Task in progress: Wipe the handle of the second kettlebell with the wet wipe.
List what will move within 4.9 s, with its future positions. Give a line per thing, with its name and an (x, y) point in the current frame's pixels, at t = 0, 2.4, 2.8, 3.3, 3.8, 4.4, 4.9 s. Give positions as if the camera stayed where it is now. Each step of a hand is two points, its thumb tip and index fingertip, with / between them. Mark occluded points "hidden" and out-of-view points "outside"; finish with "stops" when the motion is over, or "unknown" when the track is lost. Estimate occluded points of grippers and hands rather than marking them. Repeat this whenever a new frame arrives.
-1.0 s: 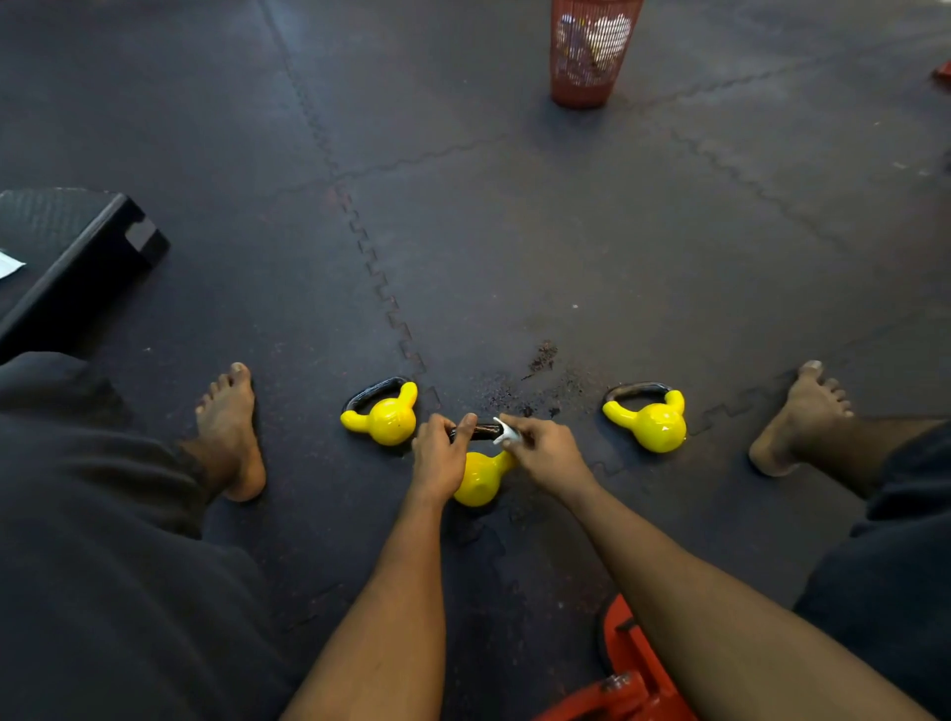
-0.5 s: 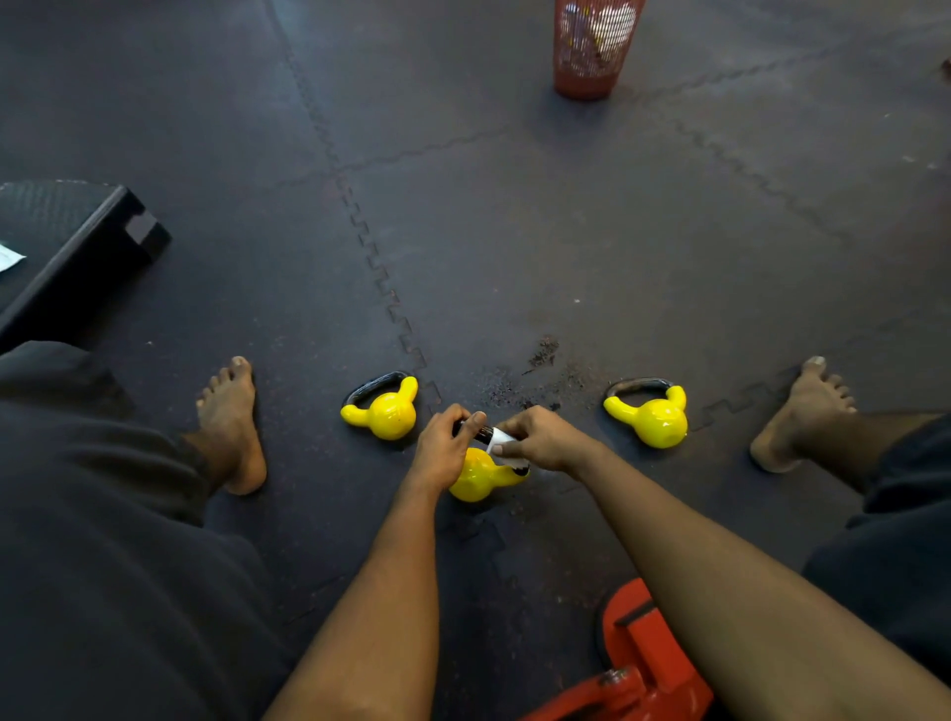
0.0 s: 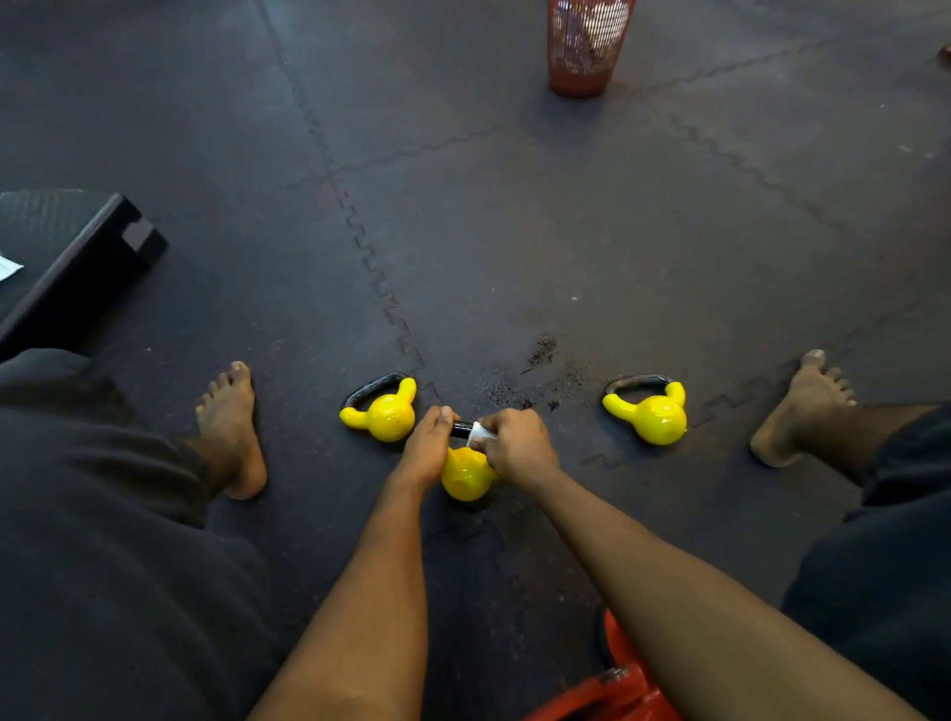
yellow kettlebell with black handle: (467, 465) hidden (484, 465) (493, 467) (498, 472) stops
white wet wipe: (480, 436) (485, 428) (514, 432) (520, 431) (507, 424) (507, 424) hidden
right hand: (474, 443)/(481, 433) (478, 443)/(478, 412) (502, 441)/(504, 419) (511, 442)/(509, 420) (518, 439)/(507, 406) (519, 429)/(509, 409) (538, 433)/(530, 446)

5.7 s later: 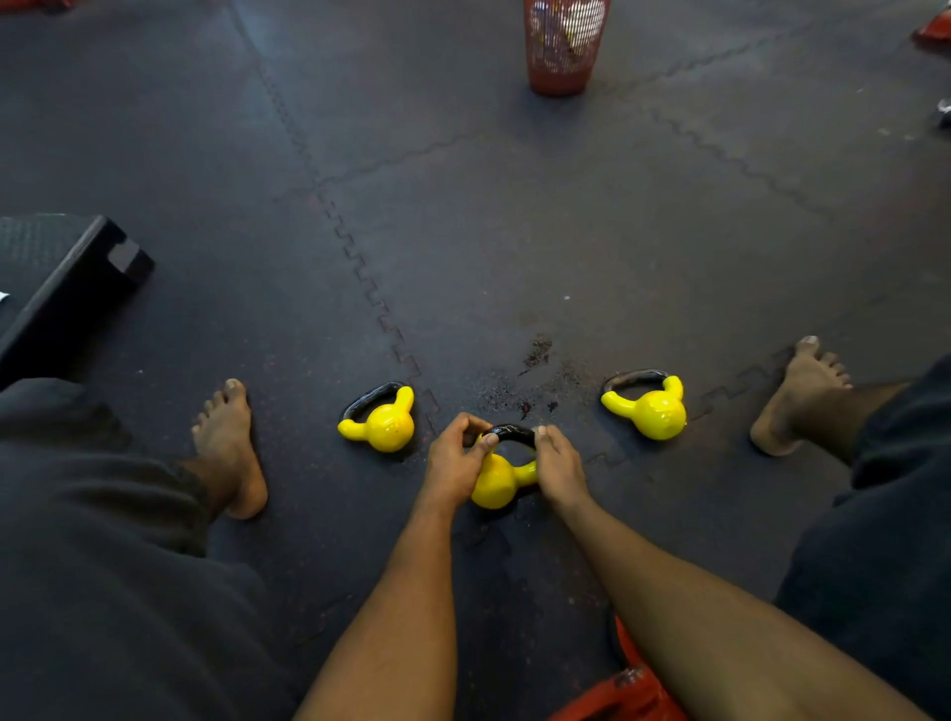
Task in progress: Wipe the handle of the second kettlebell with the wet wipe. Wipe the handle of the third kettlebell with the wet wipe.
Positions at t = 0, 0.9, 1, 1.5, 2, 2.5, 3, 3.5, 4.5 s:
yellow kettlebell with black handle: (499, 471) (501, 473) (498, 472) (494, 471) (479, 441) (470, 435) (458, 432) stops
yellow kettlebell with black handle: (651, 407) (651, 407) (651, 407) (651, 407) (651, 407) (651, 407) (651, 407) (654, 402) (534, 457)
white wet wipe: hidden (515, 437) (512, 427) (504, 431) (482, 410) (519, 425) (646, 385) (701, 399) (577, 442)
left hand: (494, 438)/(492, 434) (500, 443)/(483, 446) (496, 441)/(477, 446) (486, 438)/(470, 435) (454, 402)/(448, 401) (435, 417)/(430, 415) (574, 382)/(564, 392) (623, 391)/(596, 391) (505, 436)/(500, 416)
right hand: (542, 429)/(530, 445) (531, 431)/(520, 431) (530, 426)/(518, 428) (501, 426)/(507, 421) (487, 415)/(492, 399) (526, 427)/(534, 415) (651, 392)/(655, 376) (705, 401)/(709, 386) (578, 447)/(575, 438)

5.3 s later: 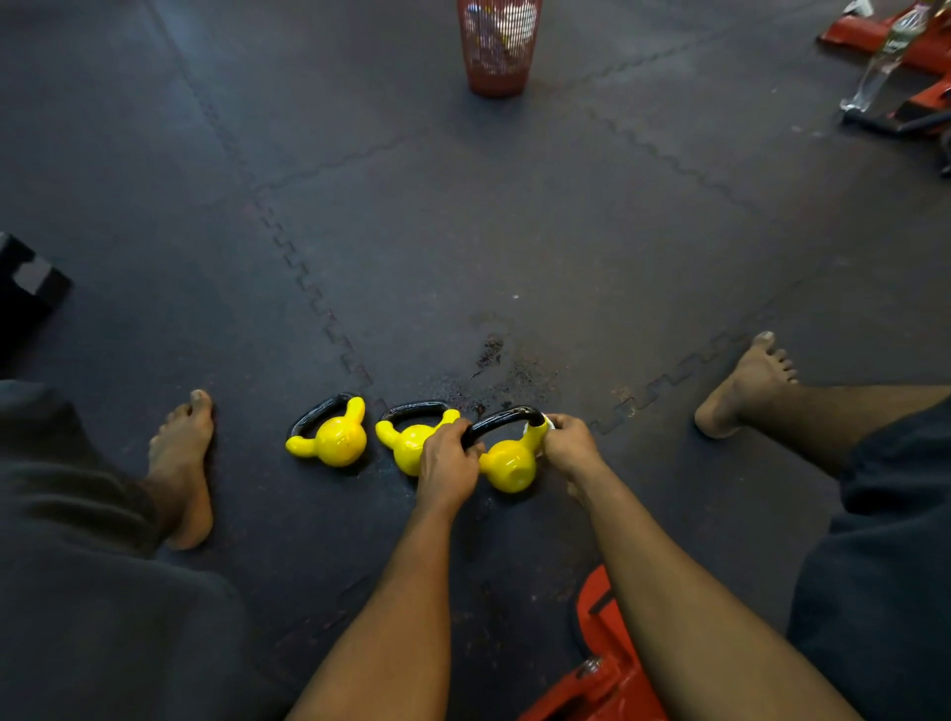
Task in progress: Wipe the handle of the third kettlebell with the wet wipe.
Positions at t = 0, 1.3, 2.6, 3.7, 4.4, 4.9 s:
right hand: (532, 436)/(526, 428) (518, 425)/(532, 427) (524, 419)/(535, 420) (513, 432)/(529, 424) (510, 428)/(515, 423) (522, 424)/(529, 426)

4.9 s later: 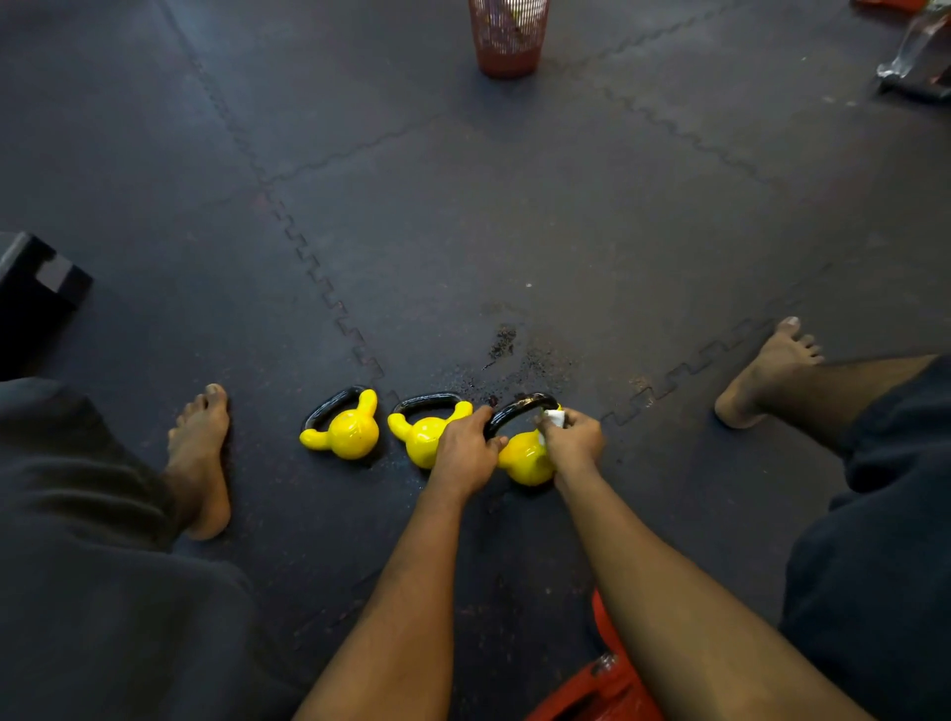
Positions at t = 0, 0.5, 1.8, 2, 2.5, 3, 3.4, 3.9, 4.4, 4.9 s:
yellow kettlebell with black handle: (526, 446) (520, 445) (520, 449) (519, 450) (507, 444) (506, 441) (522, 442) stops
white wet wipe: (554, 419) (540, 414) (542, 426) (546, 435) (540, 396) (534, 412) (567, 415) (538, 413) (535, 417) (550, 392)
left hand: (506, 437)/(494, 419) (492, 440)/(476, 421) (492, 445)/(474, 421) (489, 444)/(473, 416) (494, 438)/(476, 423) (495, 438)/(478, 426) (502, 430)/(491, 431) (514, 425)/(504, 409) (497, 431)/(489, 408) (498, 430)/(492, 407)
right hand: (535, 417)/(543, 419) (519, 417)/(527, 414) (519, 428)/(522, 418) (525, 433)/(521, 420) (539, 402)/(545, 388) (530, 429)/(534, 399) (572, 421)/(568, 407) (537, 429)/(525, 419) (558, 412)/(550, 409) (565, 401)/(555, 400)

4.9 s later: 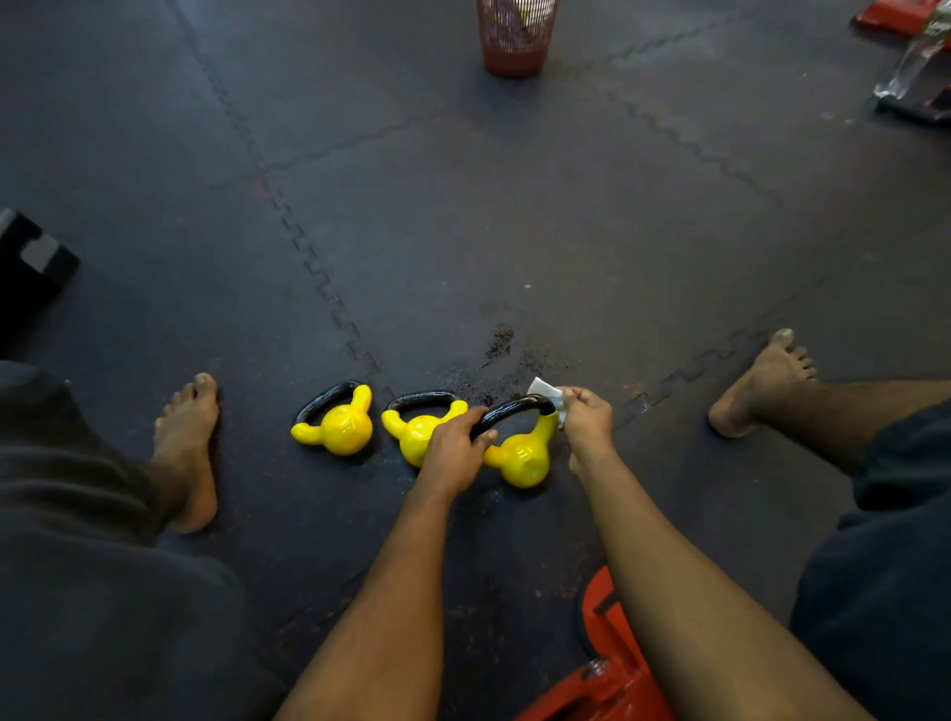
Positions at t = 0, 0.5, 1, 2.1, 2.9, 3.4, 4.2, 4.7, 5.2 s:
white wet wipe: (547, 394) (561, 395) (556, 402) (554, 408) (563, 413) (555, 413) (559, 427) (551, 409) (549, 412)
left hand: (494, 430)/(488, 407) (505, 431)/(497, 408) (508, 433)/(507, 404) (508, 470)/(481, 386) (498, 462)/(505, 396) (493, 453)/(501, 394) (489, 455)/(504, 400) (493, 458)/(500, 399) (496, 460)/(507, 401)
right hand: (562, 403)/(552, 402) (576, 402)/(566, 406) (552, 419)/(552, 397) (543, 416)/(547, 402) (550, 426)/(553, 410) (543, 425)/(545, 406) (552, 437)/(549, 422) (547, 413)/(545, 398) (552, 422)/(545, 400)

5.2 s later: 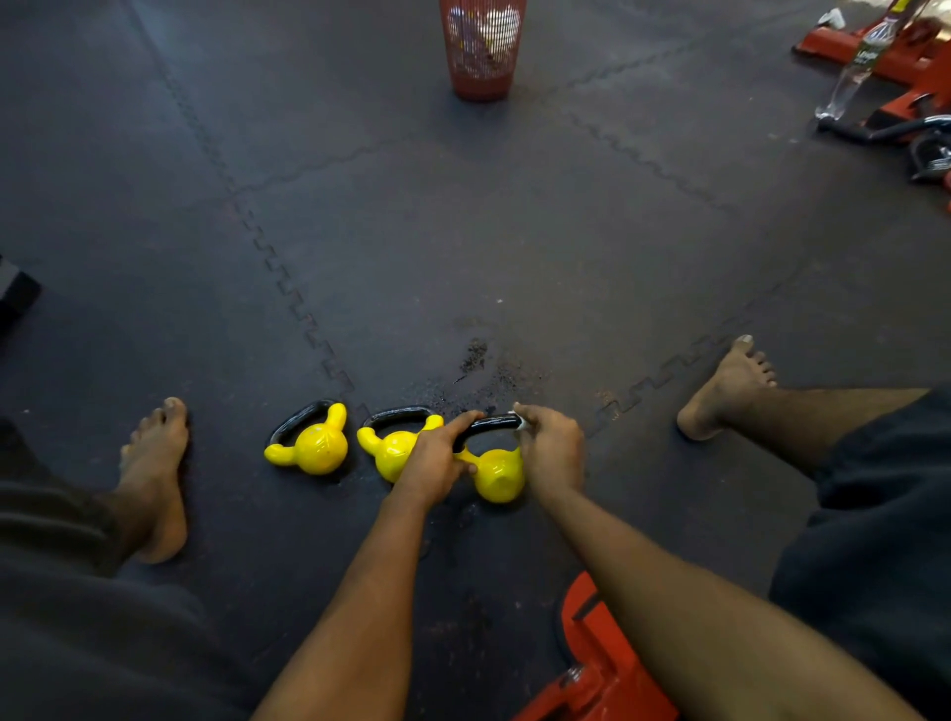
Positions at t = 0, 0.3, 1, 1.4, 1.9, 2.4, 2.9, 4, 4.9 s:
white wet wipe: (522, 422) (524, 424) (536, 434) (525, 421) (532, 456) (517, 419) (529, 413) (517, 433) (511, 422)
left hand: (471, 473)/(481, 413) (471, 471)/(478, 412) (473, 471)/(483, 414) (478, 467)/(481, 408) (458, 473)/(483, 429) (475, 471)/(466, 425) (480, 479)/(460, 439) (491, 453)/(486, 425) (486, 419)/(484, 408)
right hand: (524, 432)/(518, 410) (521, 439)/(514, 421) (528, 449)/(522, 430) (528, 430)/(522, 409) (523, 467)/(511, 455) (516, 428)/(512, 415) (528, 414)/(532, 404) (522, 425)/(516, 424) (499, 433)/(503, 410)

